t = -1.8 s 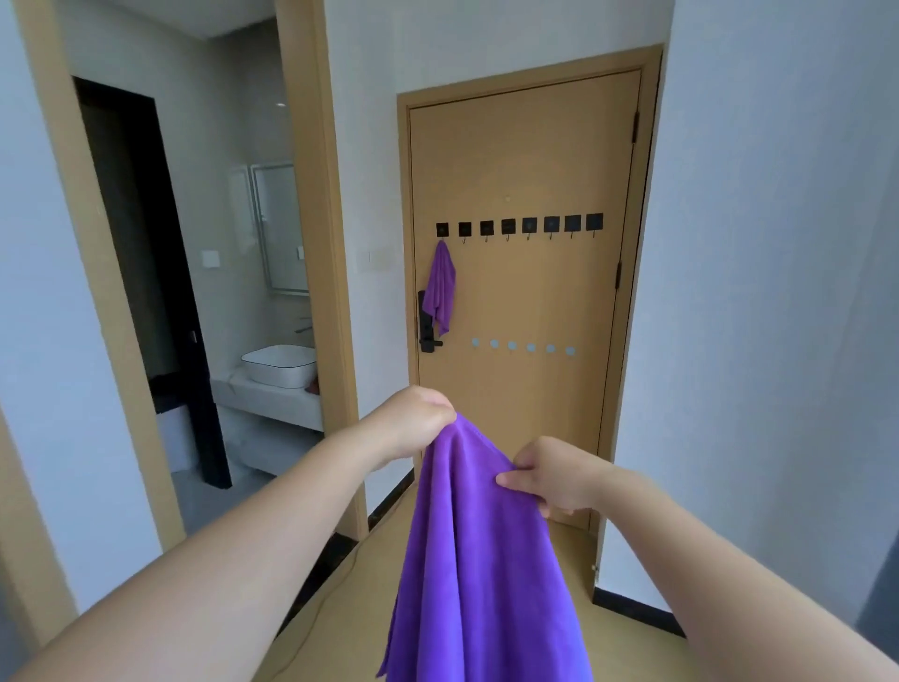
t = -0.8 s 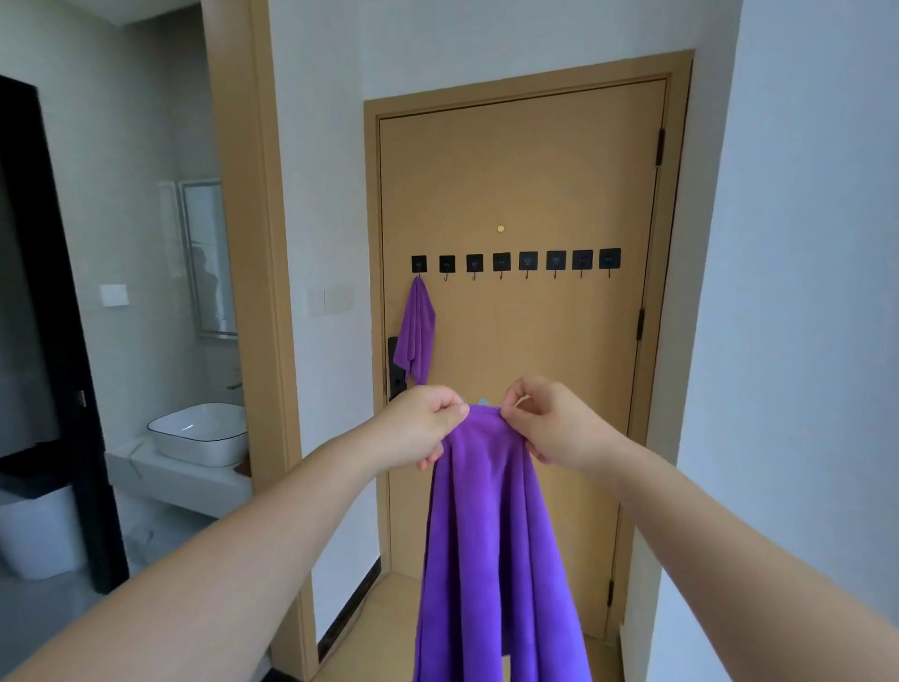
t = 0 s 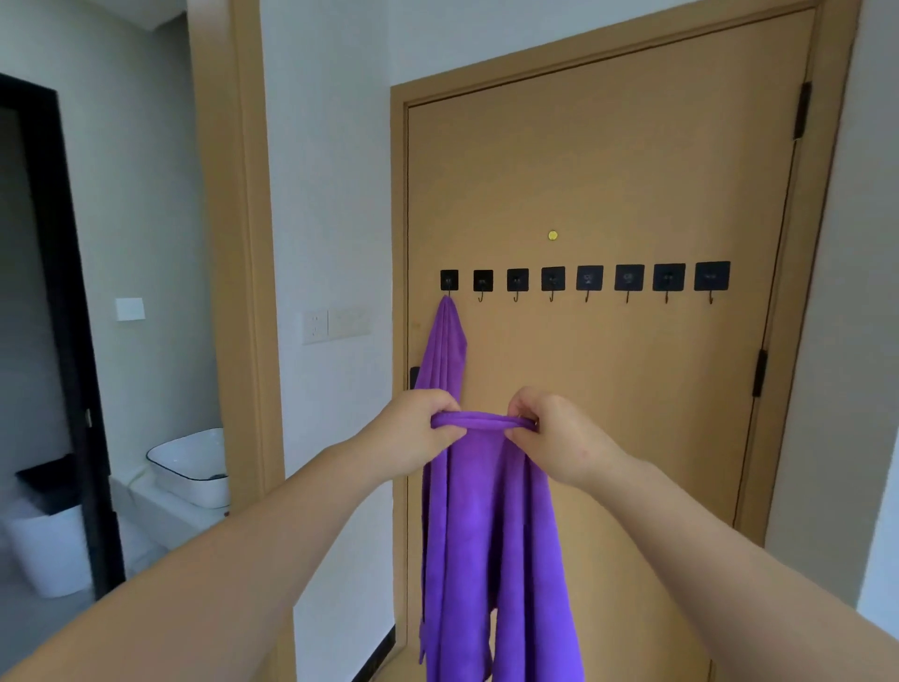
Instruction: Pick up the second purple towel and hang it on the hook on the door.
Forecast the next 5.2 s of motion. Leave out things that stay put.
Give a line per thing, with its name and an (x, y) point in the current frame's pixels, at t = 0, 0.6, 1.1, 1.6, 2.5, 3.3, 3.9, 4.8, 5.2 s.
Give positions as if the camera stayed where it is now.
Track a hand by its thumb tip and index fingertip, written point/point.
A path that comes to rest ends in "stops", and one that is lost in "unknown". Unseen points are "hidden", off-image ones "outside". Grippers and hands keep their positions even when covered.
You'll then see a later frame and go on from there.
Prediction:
purple towel: (494, 555) (461, 444) (437, 388) (458, 363) (474, 346) (465, 367) (473, 367) hidden hidden
left hand: (463, 425)/(465, 427) (453, 368)/(451, 357) (433, 329)/(432, 329) (449, 304)/(451, 304) (466, 302)/(477, 291) (448, 339)/(462, 342) (461, 337)/(472, 341) (660, 390)/(679, 399) (785, 449)/(809, 469)
right hand: (515, 427)/(514, 426) (497, 365)/(496, 363) (479, 332)/(464, 334) (485, 303)/(475, 304) (498, 304)/(495, 300) (471, 339)/(487, 317) (482, 356)/(496, 369) (706, 429)/(721, 462) (835, 533)/(826, 574)

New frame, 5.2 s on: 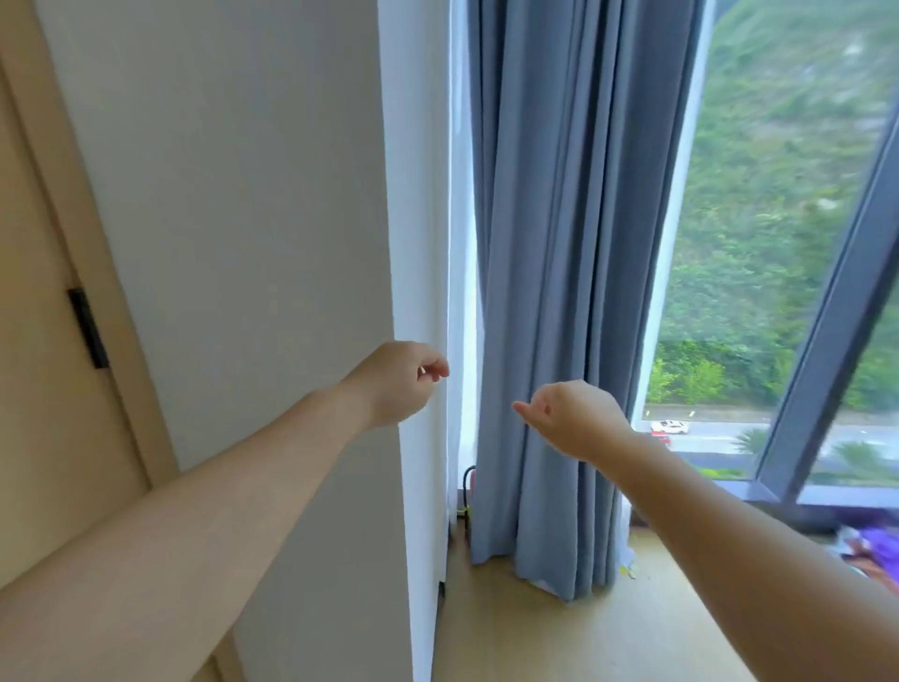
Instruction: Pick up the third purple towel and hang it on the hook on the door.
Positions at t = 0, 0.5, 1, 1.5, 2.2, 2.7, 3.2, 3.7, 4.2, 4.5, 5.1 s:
left hand: (419, 369)/(446, 371) (574, 432)/(603, 447) (839, 581)/(886, 614) outside outside outside outside outside outside outside outside
right hand: (518, 398)/(555, 425) (693, 536)/(727, 576) outside outside outside outside outside outside outside outside outside

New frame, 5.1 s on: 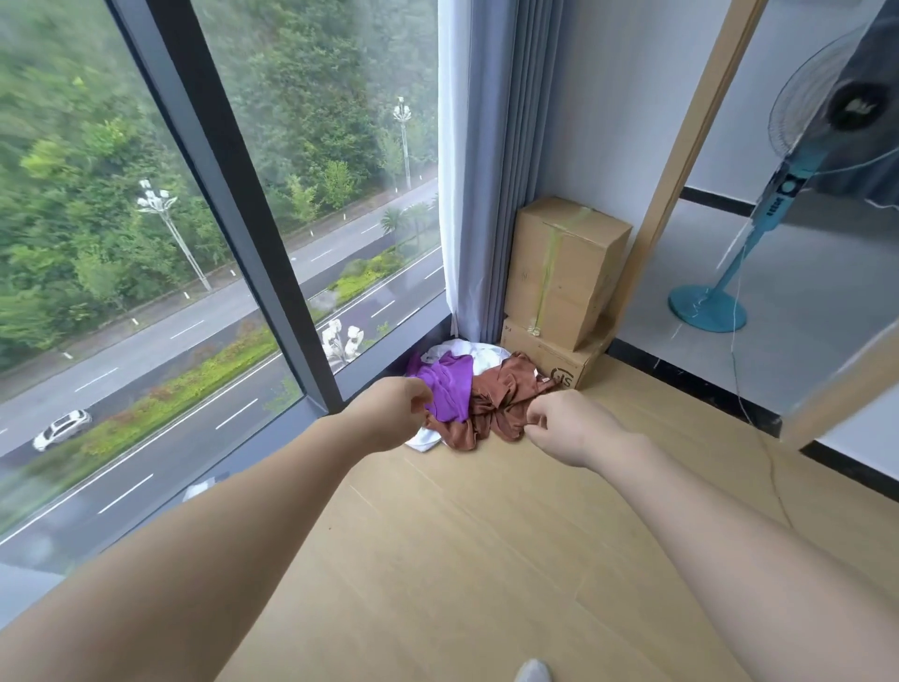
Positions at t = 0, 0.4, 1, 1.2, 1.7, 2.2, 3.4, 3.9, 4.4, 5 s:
purple towel: (447, 385) (447, 385) (447, 385) (447, 385) (447, 385) (447, 385) (444, 377) (424, 349) (409, 335) (400, 267)
left hand: (416, 400)/(430, 401) (452, 350)/(461, 350) (407, 271)/(420, 273) (398, 256)/(411, 259) (410, 245)/(419, 249) (414, 266)/(421, 271) (377, 370)/(380, 365) (405, 351)/(406, 349) (402, 298)/(401, 299) (393, 220)/(396, 230)
right hand: (528, 423)/(528, 425) (547, 358)/(550, 365) (478, 282)/(482, 290) (467, 271)/(471, 278) (472, 257)/(475, 264) (483, 277)/(485, 281) (412, 383)/(413, 383) (399, 332)/(402, 337) (428, 319)/(413, 334) (404, 234)/(395, 232)

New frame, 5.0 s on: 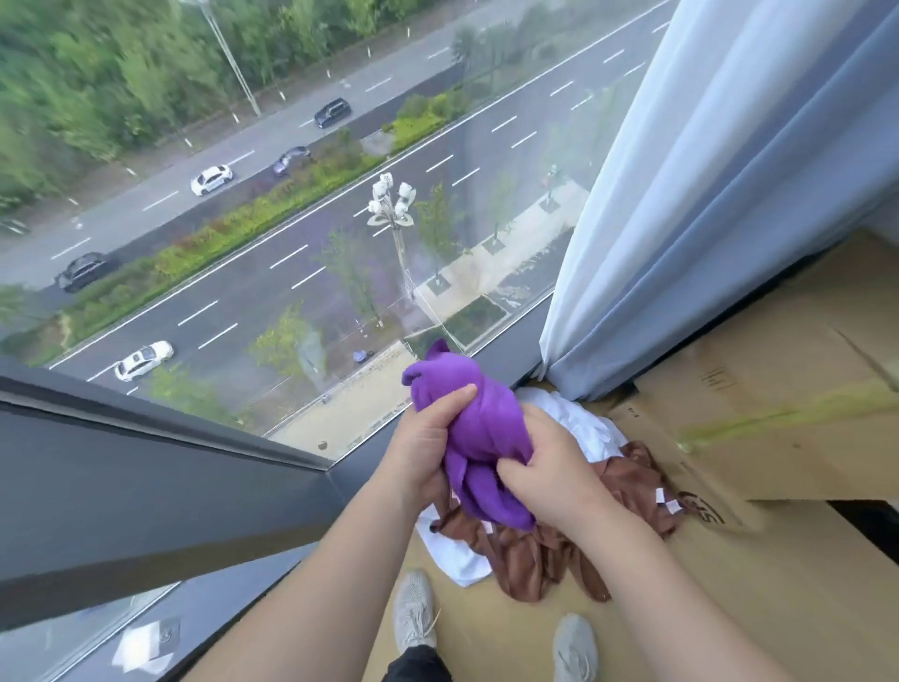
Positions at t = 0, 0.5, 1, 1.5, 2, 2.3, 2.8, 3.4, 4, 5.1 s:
purple towel: (475, 429) (575, 402) outside hidden hidden hidden hidden hidden hidden hidden
left hand: (480, 391)/(483, 391) (754, 523)/(712, 461) unknown
right hand: (508, 461)/(481, 433) outside/(643, 263) unknown

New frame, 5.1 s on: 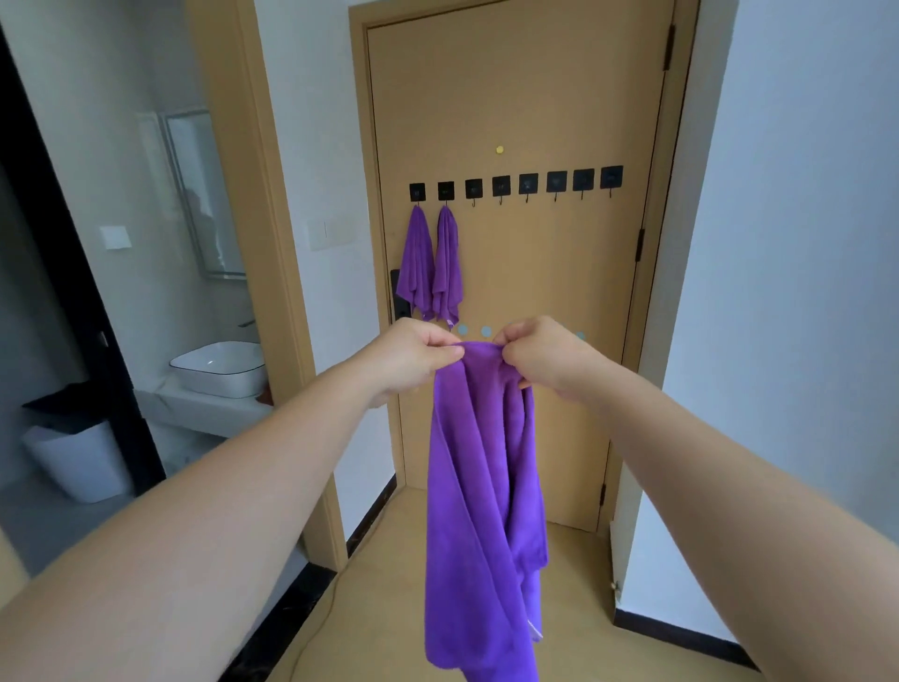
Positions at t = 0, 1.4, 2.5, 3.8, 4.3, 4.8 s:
purple towel: (485, 506) (472, 273) (465, 242) (457, 237) (454, 248) (458, 245)
left hand: (460, 346)/(468, 348) (461, 249)/(461, 248) (457, 210)/(459, 214) (468, 216)/(468, 220) (457, 236)/(463, 238) (469, 237)/(474, 241)
right hand: (516, 355)/(490, 360) (494, 232)/(482, 233) (481, 210)/(477, 209) (479, 214)/(479, 223) (471, 245)/(482, 226) (480, 256)/(494, 258)

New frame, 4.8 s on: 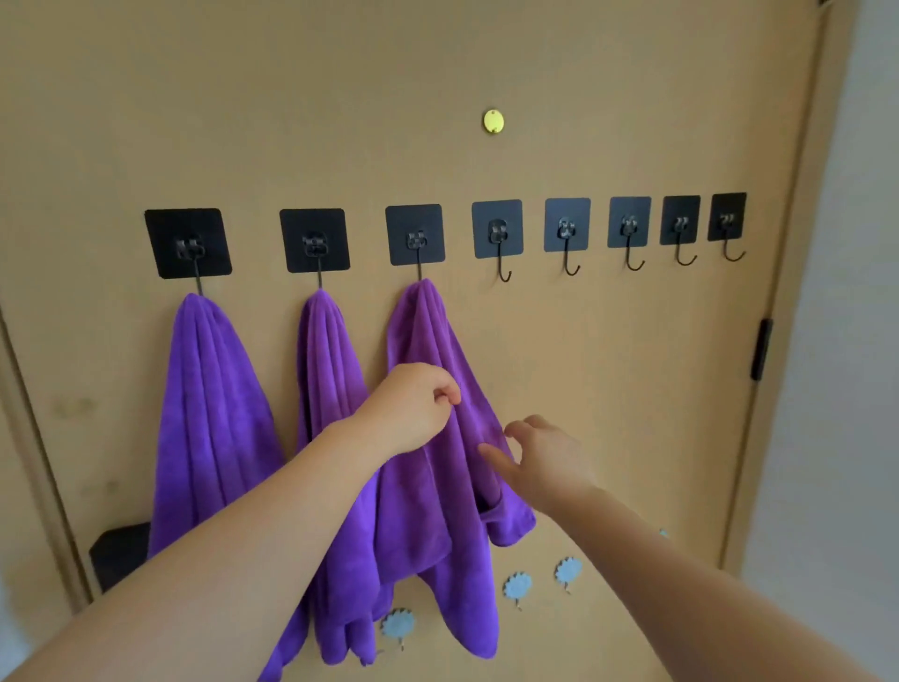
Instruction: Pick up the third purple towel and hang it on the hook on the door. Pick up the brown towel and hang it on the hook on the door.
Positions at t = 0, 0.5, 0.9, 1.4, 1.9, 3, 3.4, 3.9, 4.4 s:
left hand: (441, 393)/(459, 400) (708, 418)/(728, 428) outside outside unknown
right hand: (481, 443)/(504, 434) (796, 461)/(811, 465) outside unknown

